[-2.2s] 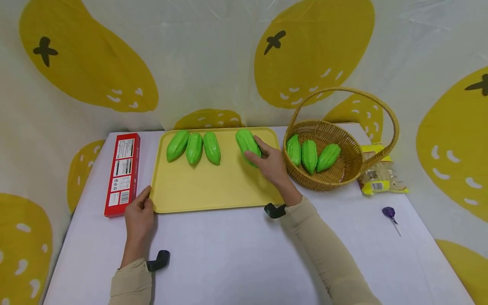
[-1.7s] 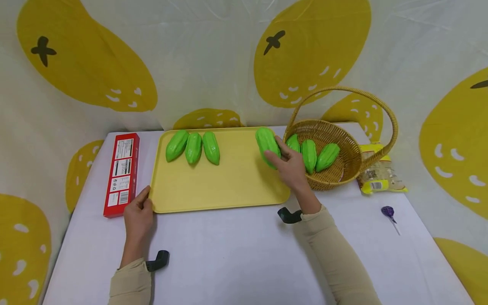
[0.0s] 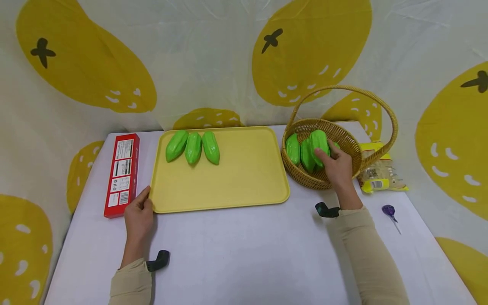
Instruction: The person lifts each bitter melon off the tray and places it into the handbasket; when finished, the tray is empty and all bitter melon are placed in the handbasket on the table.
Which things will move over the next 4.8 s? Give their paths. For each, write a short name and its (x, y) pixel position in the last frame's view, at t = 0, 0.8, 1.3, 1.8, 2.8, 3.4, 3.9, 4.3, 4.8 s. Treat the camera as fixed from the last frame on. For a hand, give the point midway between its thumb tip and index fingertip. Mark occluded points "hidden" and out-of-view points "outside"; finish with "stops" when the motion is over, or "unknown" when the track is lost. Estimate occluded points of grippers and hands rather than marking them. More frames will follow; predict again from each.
right hand: (330, 142) (329, 142) (332, 143) (332, 144) (329, 136) (311, 138) (283, 139) (266, 144) (250, 144)

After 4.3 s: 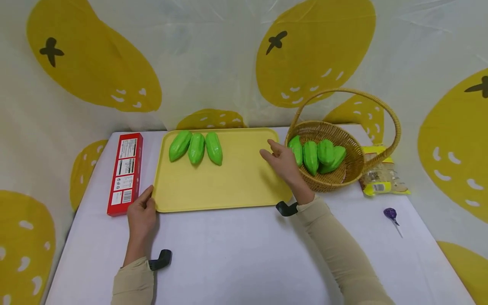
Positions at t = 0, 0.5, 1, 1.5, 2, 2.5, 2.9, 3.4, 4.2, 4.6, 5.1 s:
green bitter melon: (213, 148) (213, 148) (213, 148) (213, 148) (214, 148) (210, 147) (211, 147) (212, 146) (218, 145) (224, 146) (244, 145)
right hand: (269, 145) (253, 144) (239, 146) (230, 143) (223, 141) (213, 145) (213, 144) (217, 142) (223, 141) (232, 144) (252, 144)

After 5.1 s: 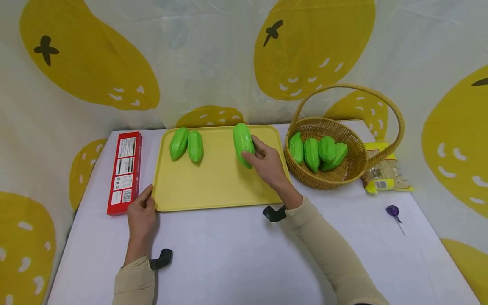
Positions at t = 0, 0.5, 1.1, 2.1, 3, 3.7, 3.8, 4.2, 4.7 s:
green bitter melon: (244, 144) (264, 143) (295, 143) (320, 144) (316, 150) (313, 149) stops
right hand: (252, 143) (273, 142) (305, 141) (331, 138) (327, 144) (321, 145) unknown

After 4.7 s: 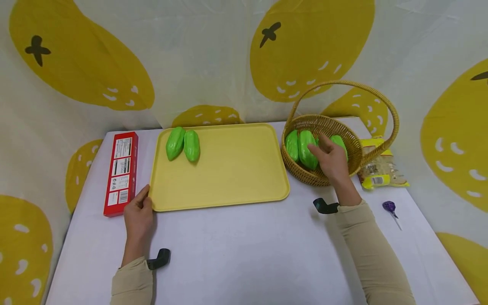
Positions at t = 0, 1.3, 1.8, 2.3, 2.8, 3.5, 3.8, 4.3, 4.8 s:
right hand: (322, 136) (273, 143) (249, 147) (230, 148) (213, 149) (196, 152) (193, 152) (194, 149) (195, 147)

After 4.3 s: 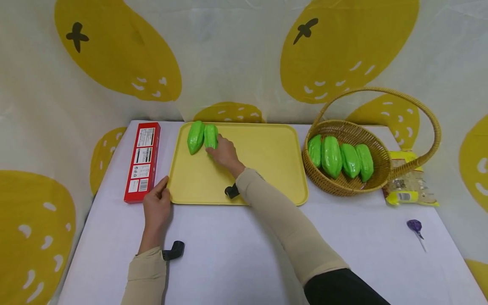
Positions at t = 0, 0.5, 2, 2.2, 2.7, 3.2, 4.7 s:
green bitter melon: (211, 139) (211, 138) (261, 143) (274, 143) (306, 145) (333, 150) (349, 156)
right hand: (214, 145) (215, 143) (270, 147) (283, 149) (316, 151) (342, 152) (359, 157)

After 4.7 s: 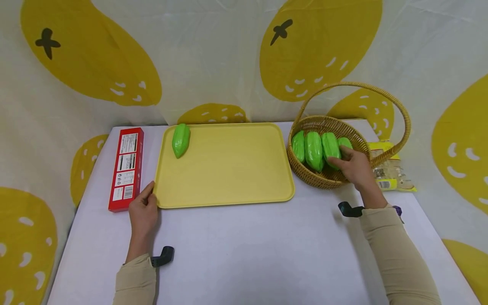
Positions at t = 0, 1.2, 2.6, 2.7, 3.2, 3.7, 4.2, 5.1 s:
right hand: (340, 150) (323, 132) (240, 131) (236, 131) (217, 134) (201, 136) (183, 144) (181, 142)

